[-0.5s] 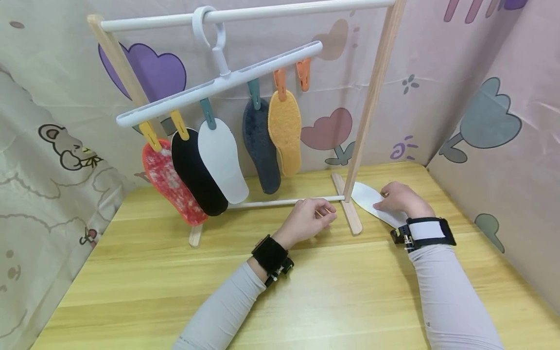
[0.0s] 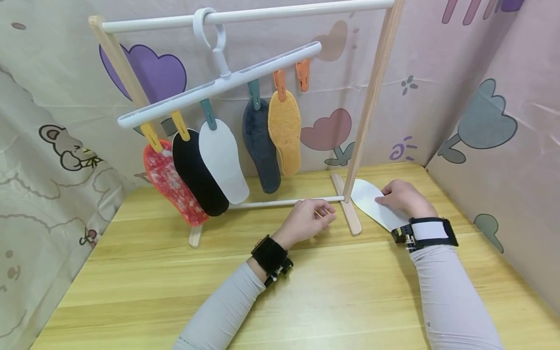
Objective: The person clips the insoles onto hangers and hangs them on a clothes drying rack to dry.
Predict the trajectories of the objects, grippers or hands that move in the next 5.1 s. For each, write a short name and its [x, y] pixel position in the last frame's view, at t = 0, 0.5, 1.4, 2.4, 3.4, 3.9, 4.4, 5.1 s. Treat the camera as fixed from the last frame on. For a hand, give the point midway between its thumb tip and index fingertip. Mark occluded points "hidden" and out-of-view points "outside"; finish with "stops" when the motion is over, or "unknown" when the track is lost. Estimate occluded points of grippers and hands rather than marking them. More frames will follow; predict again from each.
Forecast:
white textured insole: [379, 206] [383, 212] [382, 215] [361, 211] [345, 203] [340, 196] [331, 188] [321, 174]
left hand: [341, 219] [340, 218] [340, 219] [345, 217] [340, 212] [335, 206] [326, 196] [316, 182]
right hand: [388, 198] [388, 200] [395, 206] [378, 205] [361, 200] [357, 194] [349, 183] [341, 172]

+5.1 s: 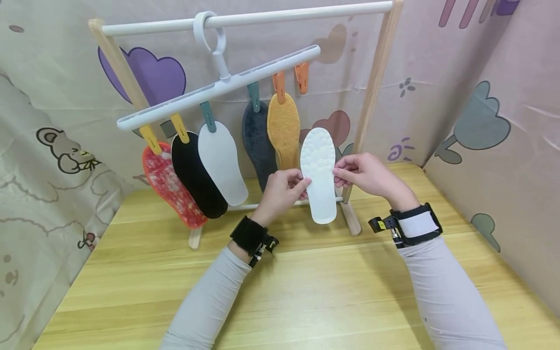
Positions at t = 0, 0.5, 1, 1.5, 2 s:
white textured insole: [319, 176] [316, 169] [312, 160] [308, 151] [308, 149]
left hand: [315, 184] [311, 177] [306, 168] [303, 160] [303, 158]
right hand: [339, 175] [333, 162] [327, 128] [324, 118] [315, 88]

